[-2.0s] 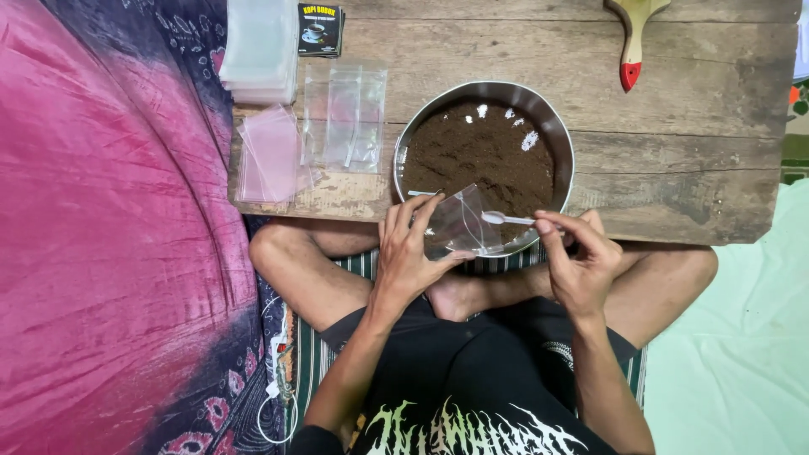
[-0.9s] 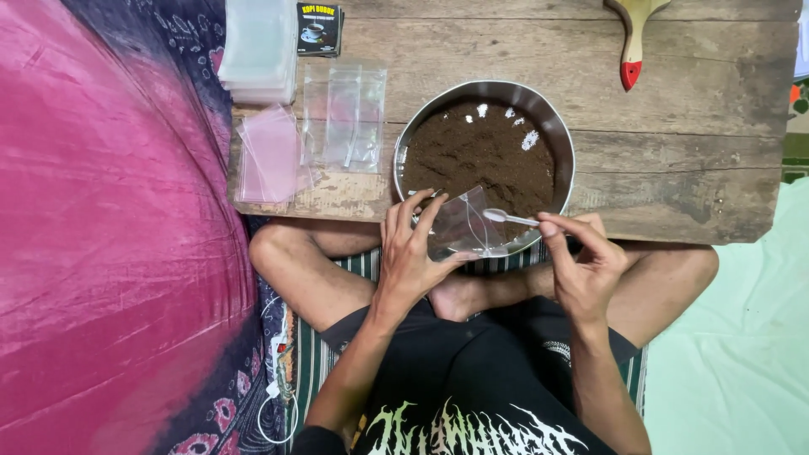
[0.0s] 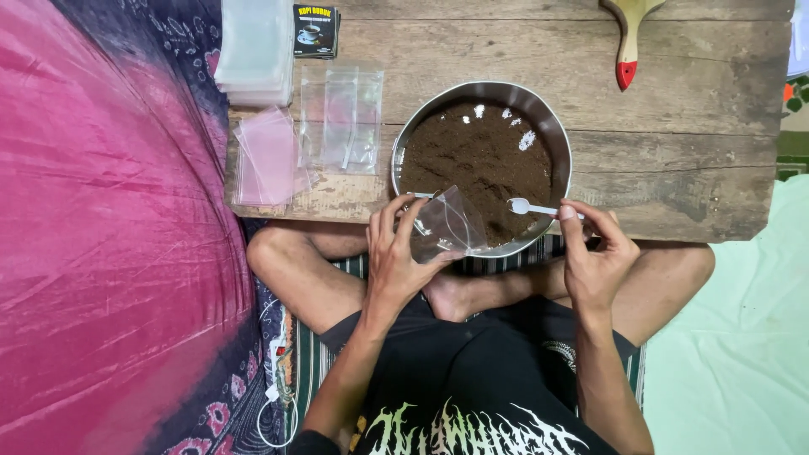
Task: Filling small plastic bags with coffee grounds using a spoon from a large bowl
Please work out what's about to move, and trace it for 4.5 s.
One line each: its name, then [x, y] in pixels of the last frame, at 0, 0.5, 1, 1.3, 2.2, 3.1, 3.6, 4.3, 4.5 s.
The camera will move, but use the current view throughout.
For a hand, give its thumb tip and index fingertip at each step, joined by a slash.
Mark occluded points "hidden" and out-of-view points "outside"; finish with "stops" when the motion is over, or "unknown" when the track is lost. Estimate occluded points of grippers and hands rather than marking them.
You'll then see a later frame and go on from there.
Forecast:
small white plastic spoon: [538, 209] [533, 212] [509, 213] [547, 208] [510, 210] [525, 205] [548, 206] [519, 209] [513, 211]
clear zip pouch with coffee grounds: [442, 226] [453, 224] [425, 221] [453, 225] [420, 220] [434, 219] [454, 224] [427, 222] [427, 222]
left hand: [463, 256]/[428, 198] [473, 257]/[440, 197] [450, 246]/[408, 194] [473, 254]/[436, 192] [445, 243]/[403, 192] [462, 244]/[421, 191] [473, 255]/[440, 196] [458, 245]/[415, 192] [454, 245]/[414, 191]
right hand: [562, 208]/[563, 199] [561, 215]/[564, 206] [527, 213]/[527, 206] [577, 207]/[577, 198] [527, 210]/[527, 203] [545, 208]/[545, 201] [575, 207]/[575, 198] [530, 210]/[529, 204] [528, 212]/[526, 207]

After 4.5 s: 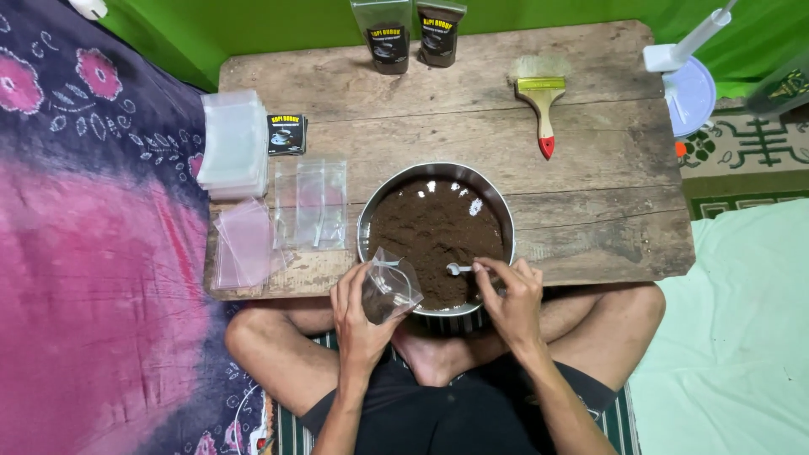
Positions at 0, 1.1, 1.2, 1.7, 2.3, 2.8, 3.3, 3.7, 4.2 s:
small white plastic spoon: [465, 269] [461, 267] [455, 271] [483, 264] [461, 270] [484, 261] [478, 262] [451, 275] [477, 269]
clear zip pouch with coffee grounds: [388, 288] [385, 288] [384, 288] [417, 287] [377, 293] [400, 288] [411, 289] [375, 293] [411, 288]
left hand: [416, 306]/[374, 262] [411, 306]/[366, 264] [410, 307]/[365, 265] [436, 315]/[401, 261] [406, 308]/[360, 266] [424, 310]/[382, 263] [430, 313]/[395, 264] [402, 308]/[355, 268] [429, 311]/[392, 263]
right hand: [478, 269]/[476, 264] [475, 265]/[473, 260] [465, 270]/[464, 266] [504, 261]/[502, 254] [471, 269]/[470, 264] [504, 260]/[503, 251] [496, 262]/[494, 256] [463, 272]/[463, 268] [497, 265]/[497, 257]

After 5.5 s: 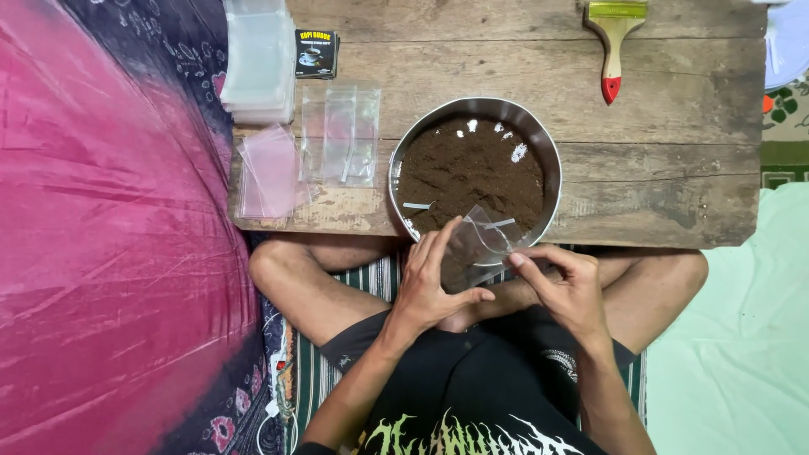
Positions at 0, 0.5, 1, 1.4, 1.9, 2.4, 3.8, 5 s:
clear zip pouch with coffee grounds: [473, 250] [598, 235] [617, 215] [620, 217] [627, 213] [619, 218] [606, 218] [622, 211]
left hand: [497, 300]/[459, 217] [570, 236]/[580, 222] [588, 207]/[605, 199] [582, 209]/[603, 201] [591, 205]/[610, 200] [588, 208]/[601, 204] [576, 210]/[586, 199] [593, 203]/[591, 200]
right hand: [514, 261]/[513, 263] [644, 236]/[645, 227] [646, 223]/[651, 215] [647, 222]/[645, 217] [654, 214]/[649, 211] [638, 220]/[641, 213] stops

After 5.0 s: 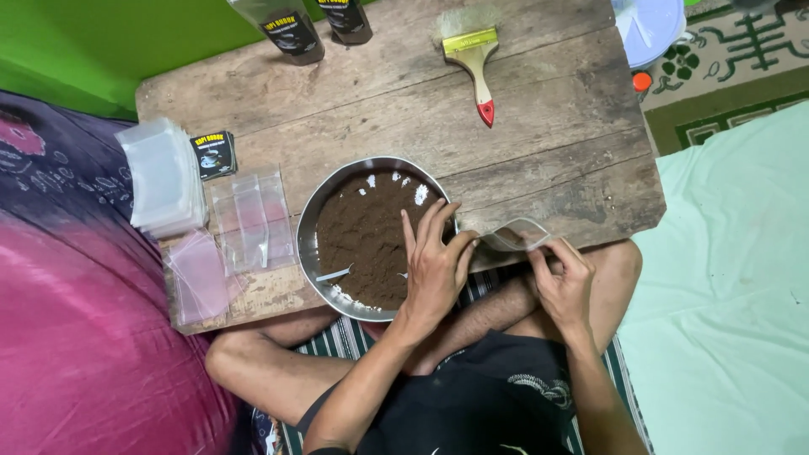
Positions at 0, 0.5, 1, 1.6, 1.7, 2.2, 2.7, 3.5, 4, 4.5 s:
clear zip pouch with coffee grounds: [507, 241] [503, 240] [503, 236] [503, 231] [504, 236] [508, 238] [509, 237] [518, 233] [522, 231] [517, 241]
left hand: [477, 242]/[476, 239] [473, 239]/[470, 237] [473, 235]/[471, 233] [477, 237]/[473, 226] [475, 236]/[472, 231] [482, 236]/[480, 232] [480, 236]/[482, 229] [484, 236]/[489, 230] stops
right hand: [528, 246]/[527, 244] [529, 246]/[527, 244] [530, 240]/[524, 238] [527, 243]/[524, 242] [522, 243]/[521, 239] [527, 243]/[523, 237] [532, 242]/[526, 234] [547, 240]/[544, 234] [558, 246]/[558, 235] [547, 253]/[548, 238]

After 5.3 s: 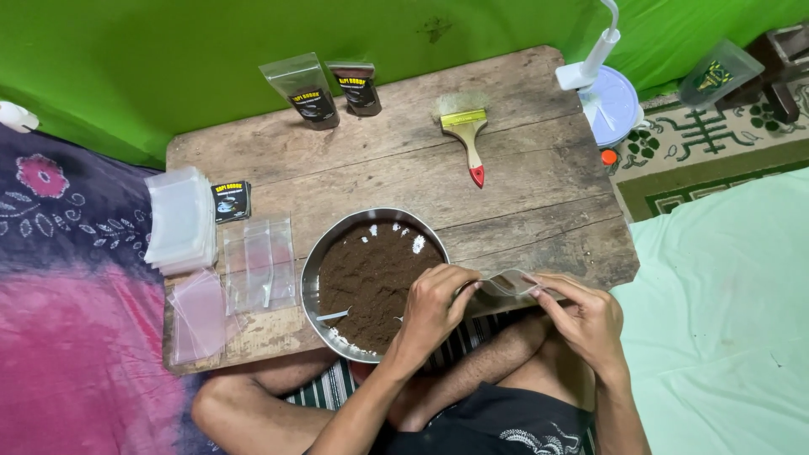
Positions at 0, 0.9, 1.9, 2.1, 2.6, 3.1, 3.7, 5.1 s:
left hand: [475, 285]/[480, 280] [471, 288]/[478, 282] [473, 290]/[474, 285] [477, 292]/[477, 286] [481, 293]/[477, 285] [479, 293]/[475, 287] [476, 290]/[475, 286] [474, 300]/[473, 297]
right hand: [536, 295]/[530, 287] [528, 293]/[522, 290] [528, 296]/[526, 296] [519, 298]/[522, 292] [520, 301]/[520, 295] [516, 302]/[523, 296] [526, 300]/[521, 298] [525, 300]/[514, 298]

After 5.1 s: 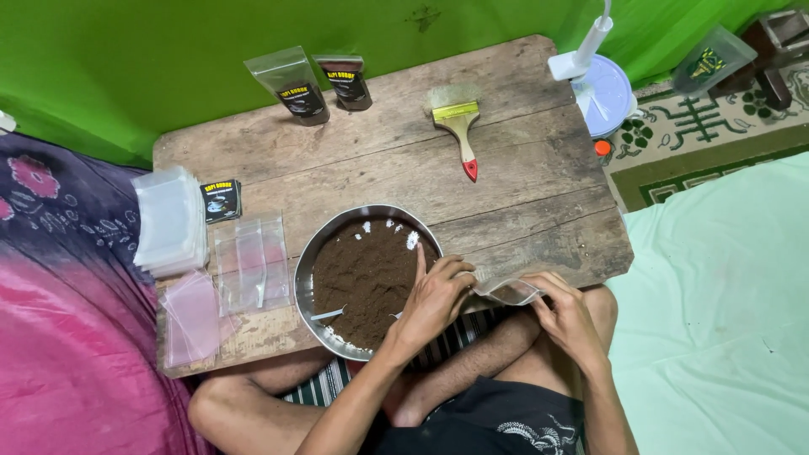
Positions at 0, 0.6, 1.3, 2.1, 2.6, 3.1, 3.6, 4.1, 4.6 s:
right hand: [524, 292]/[512, 290] [523, 296]/[516, 291] [524, 295]/[517, 288] [523, 299]/[517, 295] [532, 298]/[525, 289] [535, 295]/[533, 290] [528, 299]/[524, 285] stops

